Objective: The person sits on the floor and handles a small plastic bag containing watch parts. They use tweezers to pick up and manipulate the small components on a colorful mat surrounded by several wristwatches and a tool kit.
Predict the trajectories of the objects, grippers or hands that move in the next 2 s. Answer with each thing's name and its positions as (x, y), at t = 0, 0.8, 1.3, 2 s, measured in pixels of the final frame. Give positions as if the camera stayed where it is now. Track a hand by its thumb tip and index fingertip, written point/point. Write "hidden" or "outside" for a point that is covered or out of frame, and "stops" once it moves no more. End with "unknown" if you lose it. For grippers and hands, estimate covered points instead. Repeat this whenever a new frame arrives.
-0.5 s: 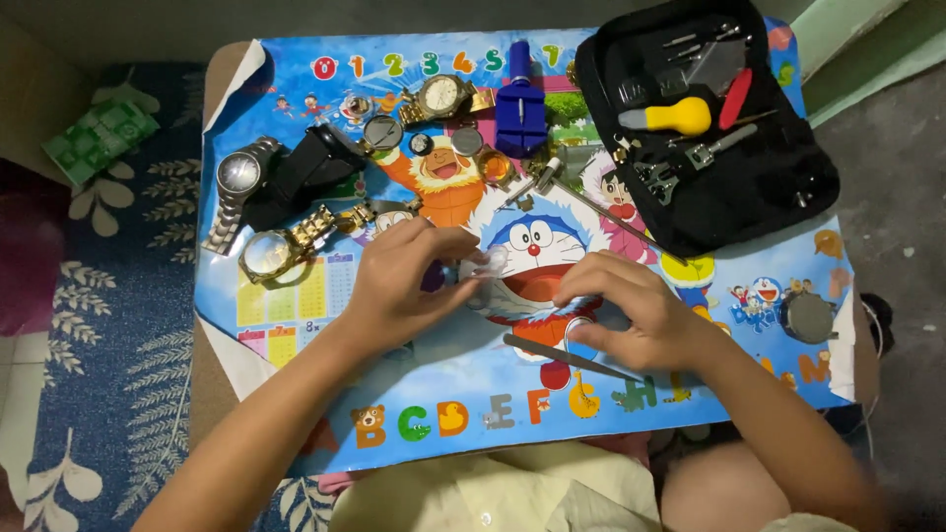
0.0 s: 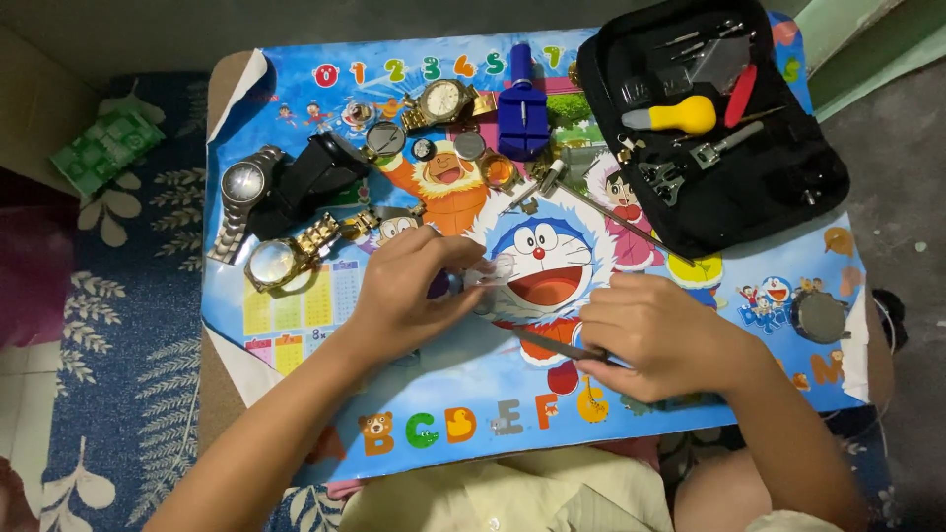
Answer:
dark metal tweezers: (563, 347) (637, 222) (629, 277) (628, 290)
right hand: (575, 355)/(609, 352) (606, 266)/(600, 243) (588, 296)/(586, 293) (587, 298)/(592, 298)

